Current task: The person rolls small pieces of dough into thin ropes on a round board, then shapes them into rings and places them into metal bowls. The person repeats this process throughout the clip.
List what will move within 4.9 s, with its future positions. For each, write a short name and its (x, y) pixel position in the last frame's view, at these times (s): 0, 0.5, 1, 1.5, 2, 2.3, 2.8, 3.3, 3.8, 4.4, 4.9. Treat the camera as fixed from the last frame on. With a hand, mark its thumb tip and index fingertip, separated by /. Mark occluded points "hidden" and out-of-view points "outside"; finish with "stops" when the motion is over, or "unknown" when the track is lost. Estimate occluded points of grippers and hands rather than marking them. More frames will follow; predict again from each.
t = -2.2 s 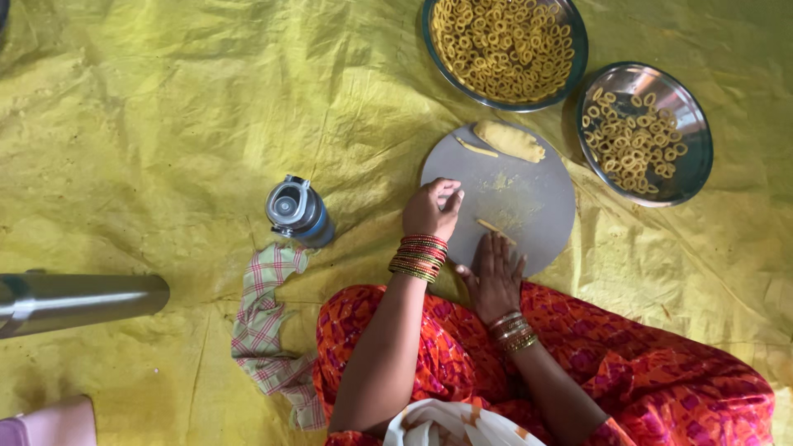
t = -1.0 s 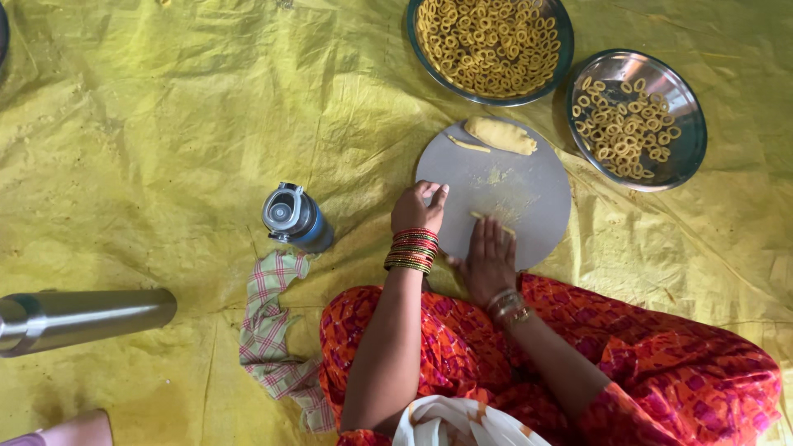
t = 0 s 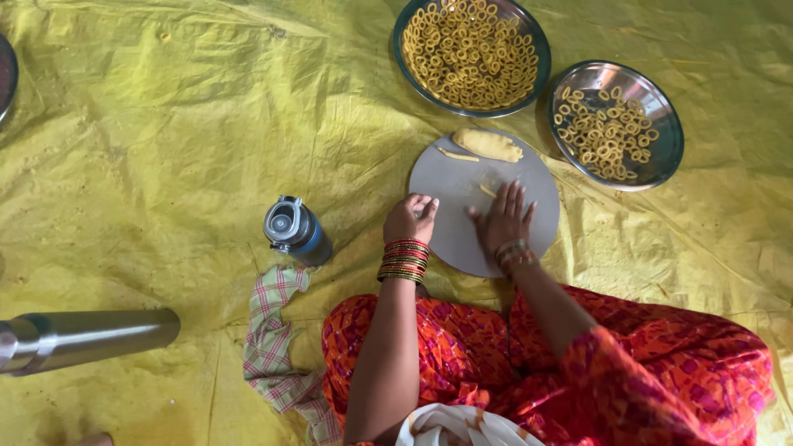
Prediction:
thin yellow dough rope: (491, 193) (481, 203) (471, 212) (462, 213) (475, 219) (494, 190) (497, 192) (506, 200) (507, 203) (504, 195) (481, 205)
right hand: (471, 205)/(508, 183) (450, 209)/(479, 176) (451, 224)/(481, 193) (440, 244)/(464, 207) (449, 251)/(480, 218) (481, 196)/(518, 176) (484, 197)/(523, 175) (490, 207)/(531, 189) (493, 219)/(530, 198) (492, 203)/(531, 184) (458, 238)/(491, 209)

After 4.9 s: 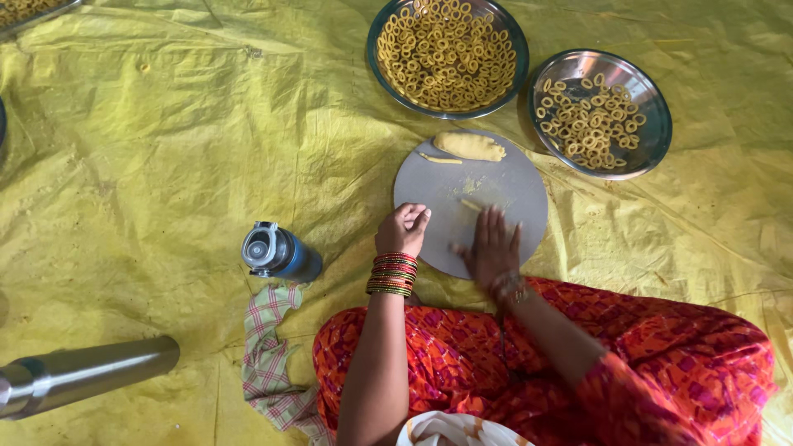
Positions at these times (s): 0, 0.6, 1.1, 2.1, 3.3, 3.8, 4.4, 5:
thin yellow dough rope: (475, 207) (455, 220) (478, 244) (472, 234) (464, 217) (478, 200) (479, 200) (492, 224)
left hand: (428, 212)/(422, 211) (425, 209)/(408, 195) (428, 206)/(413, 195) (432, 206)/(420, 197) (431, 207)/(421, 199) (427, 207)/(418, 200) stops
right hand: (453, 242)/(485, 210) (438, 245)/(468, 208) (426, 262)/(453, 224) (427, 264)/(439, 224) (444, 247)/(477, 214) (462, 214)/(498, 188) (460, 220)/(496, 192) (432, 220)/(454, 185)

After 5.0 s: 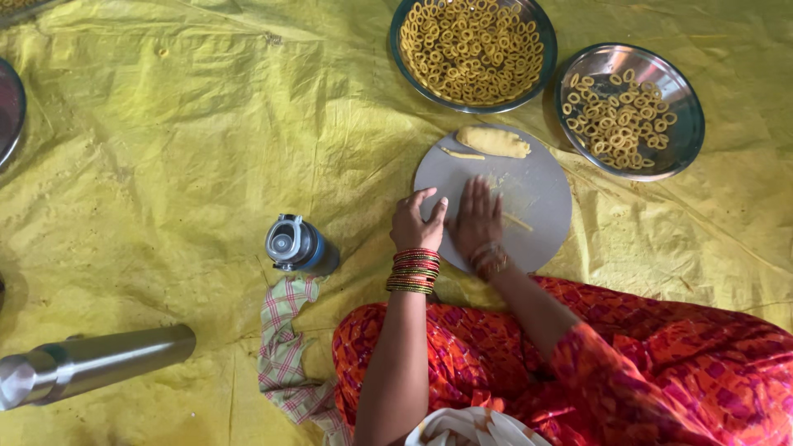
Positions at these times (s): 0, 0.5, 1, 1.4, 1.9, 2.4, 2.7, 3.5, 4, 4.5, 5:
thin yellow dough rope: (511, 219) (511, 218) (495, 208) (508, 237) (485, 228) (487, 217) (501, 192) (505, 205) (504, 197) (492, 211) (479, 219)
right hand: (449, 215)/(471, 180) (447, 217)/(471, 181) (457, 199)/(495, 169) (445, 236)/(468, 197) (446, 262)/(474, 221) (469, 257)/(500, 220) (494, 197)/(530, 169) (494, 241)/(532, 209) (501, 208)/(542, 184) (475, 233)/(510, 200) (462, 254)/(493, 218)

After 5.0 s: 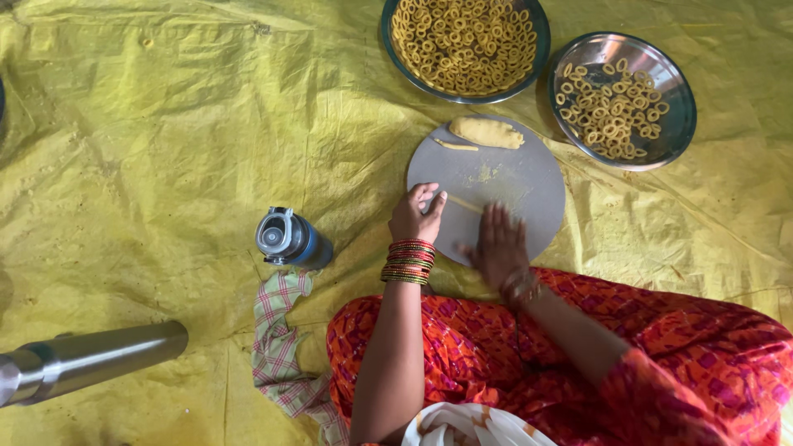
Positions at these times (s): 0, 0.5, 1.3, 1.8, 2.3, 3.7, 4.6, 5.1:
thin yellow dough rope: (475, 208) (486, 203) (485, 193) (483, 219) (480, 219) (495, 207) (487, 209) (494, 190)
left hand: (444, 194)/(434, 186) (444, 192)/(434, 185) (443, 190)/(431, 181) (414, 172)/(409, 166) (418, 173)/(414, 168) stops
right hand: (457, 244)/(488, 207) (449, 233)/(481, 198) (456, 203)/(487, 169) (438, 259)/(454, 213) (421, 247)/(434, 205) (440, 206)/(455, 164) (420, 232)/(431, 181) (437, 194)/(461, 155)

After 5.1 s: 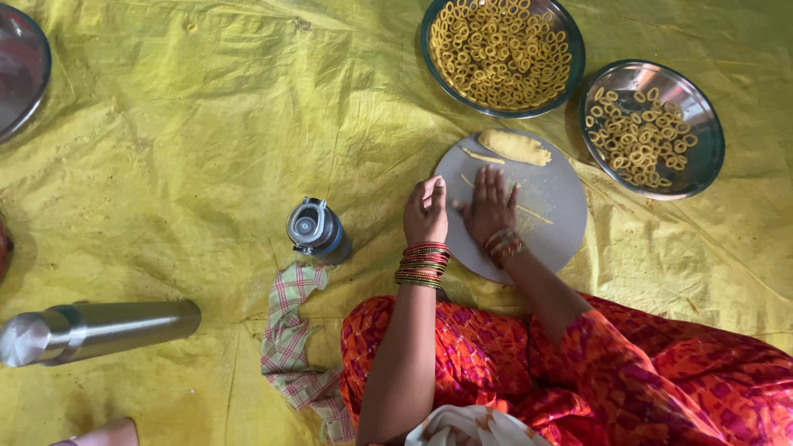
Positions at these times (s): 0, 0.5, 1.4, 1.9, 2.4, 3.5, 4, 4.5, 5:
thin yellow dough rope: (512, 204) (496, 203) (493, 233) (513, 208) (515, 197) (500, 213) (477, 235) (491, 229) (487, 239)
left hand: (440, 181)/(438, 178) (439, 183)/(438, 180) (441, 184)/(439, 182) (441, 185)/(439, 184) (439, 191)/(433, 189) (457, 193)/(453, 185) (431, 213)/(437, 203) (462, 215)/(460, 212) (475, 221)/(476, 211)
right hand: (455, 202)/(482, 167) (474, 197)/(513, 170) (478, 267)/(510, 233) (506, 227)/(543, 201) (517, 211)/(556, 186) (501, 243)/(532, 217) (538, 227)/(543, 217) (491, 240)/(494, 233) (493, 243)/(493, 234)

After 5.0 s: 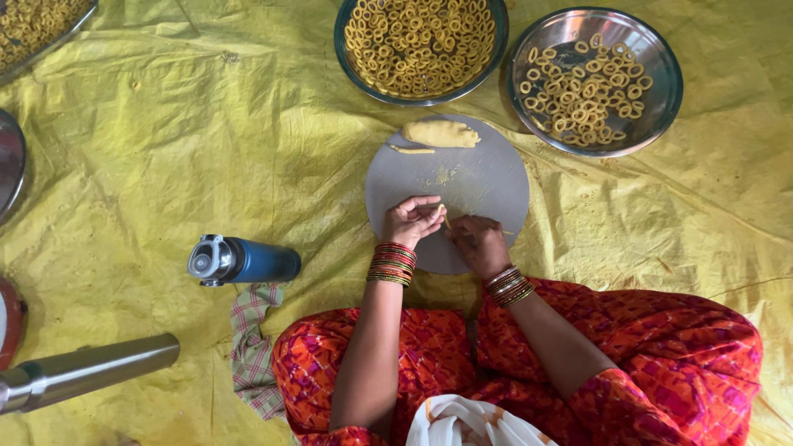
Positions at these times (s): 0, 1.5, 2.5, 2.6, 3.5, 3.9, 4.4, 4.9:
thin yellow dough rope: (450, 228) (461, 214) (468, 227) (468, 227) (454, 218) (454, 214) stops
left hand: (436, 211)/(437, 200) (445, 222)/(440, 202) (439, 217)/(438, 204) (439, 215)/(438, 203) (439, 233)/(446, 223) (446, 226)/(445, 223) (439, 215)/(438, 207) (435, 206)/(439, 200)
right hand: (453, 232)/(451, 222) (476, 225)/(469, 201) (545, 168)/(536, 158) (523, 179)/(517, 171) (471, 218)/(462, 215) (467, 214)/(462, 211) (457, 224)/(457, 208) (456, 222)/(456, 209)

